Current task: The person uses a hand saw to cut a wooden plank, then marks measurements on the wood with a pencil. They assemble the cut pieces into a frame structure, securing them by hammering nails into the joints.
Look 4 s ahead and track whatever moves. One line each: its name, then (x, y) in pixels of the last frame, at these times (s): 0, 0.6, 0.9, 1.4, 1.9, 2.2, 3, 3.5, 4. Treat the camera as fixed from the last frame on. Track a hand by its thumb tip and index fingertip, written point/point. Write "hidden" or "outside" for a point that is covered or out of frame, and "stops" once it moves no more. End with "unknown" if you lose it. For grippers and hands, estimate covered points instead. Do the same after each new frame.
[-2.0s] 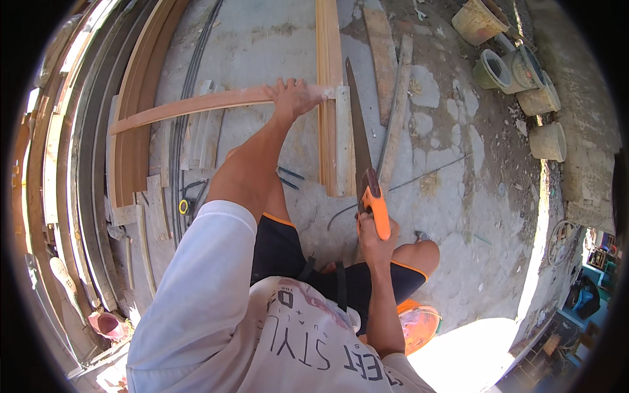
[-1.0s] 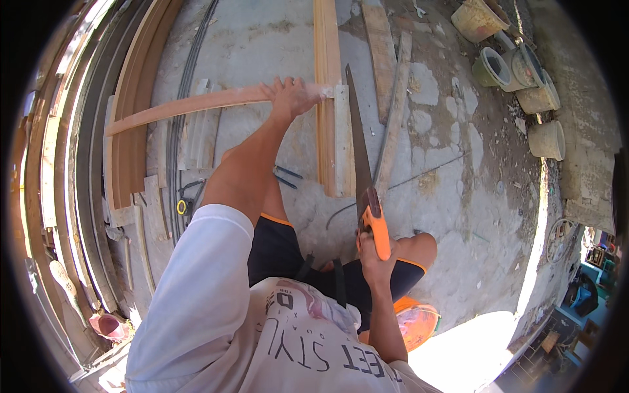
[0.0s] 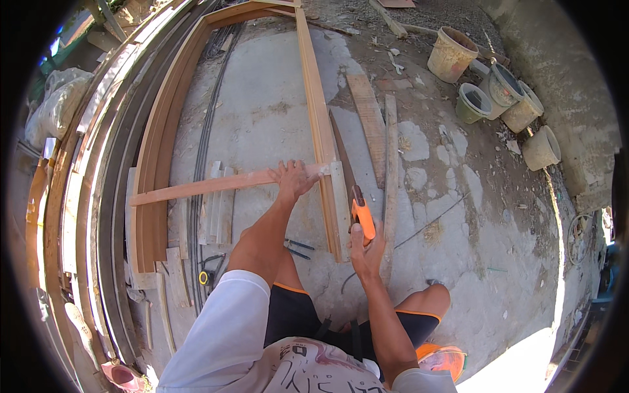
hand saw with orange handle: (352, 187) (358, 198) (370, 263) (369, 262) (368, 264) (362, 194) (373, 266) (373, 267) (362, 185)
right hand: (355, 222)/(359, 222) (364, 240)/(364, 242) (374, 305)/(375, 299) (375, 304)/(374, 297) (373, 305)/(373, 305) (366, 244)/(365, 248) (379, 310)/(380, 304) (381, 316)/(383, 304) (366, 221)/(367, 222)

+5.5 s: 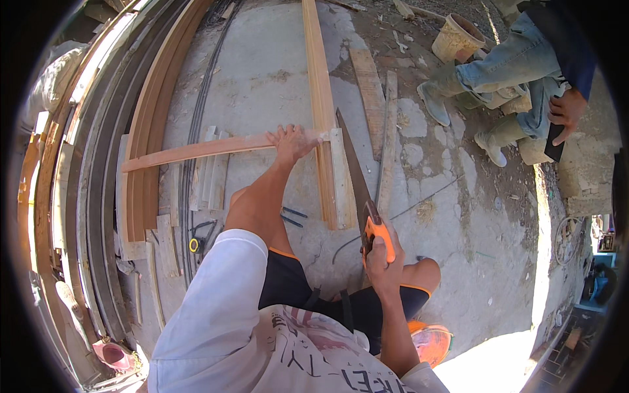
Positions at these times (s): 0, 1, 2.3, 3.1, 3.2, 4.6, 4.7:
hand saw with orange handle: (363, 196) (362, 194) (363, 183) (366, 231) (367, 239) (360, 199) (370, 235)
right hand: (380, 239)/(378, 223) (378, 237)/(376, 221) (377, 221)/(374, 208) (381, 278)/(379, 259) (382, 281)/(381, 262) (375, 237)/(375, 223) (387, 284)/(386, 265)

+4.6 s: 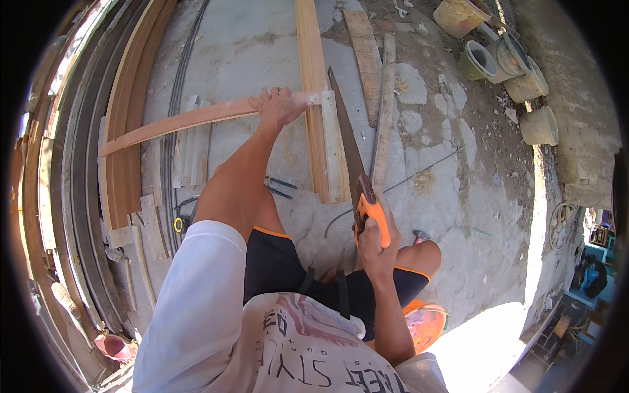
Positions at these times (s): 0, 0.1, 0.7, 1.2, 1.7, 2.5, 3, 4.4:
hand saw with orange handle: (357, 172) (367, 214) (370, 213) (371, 217) (367, 225) (356, 175) (356, 180) (368, 219)
right hand: (373, 216)/(373, 199) (386, 271)/(384, 247) (389, 263)/(387, 239) (390, 270)/(389, 244) (386, 282)/(386, 255) (372, 225)/(370, 207) (373, 232)/(370, 212) (384, 276)/(386, 249)

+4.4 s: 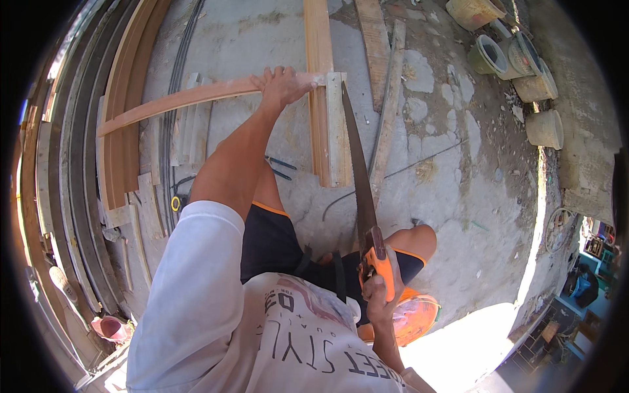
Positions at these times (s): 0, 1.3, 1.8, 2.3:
hand saw with orange handle: (366, 204) (361, 136) stops
right hand: (379, 263)/(382, 235) (372, 181)/(373, 162) (371, 187)/(370, 169) (374, 187)/(369, 172)

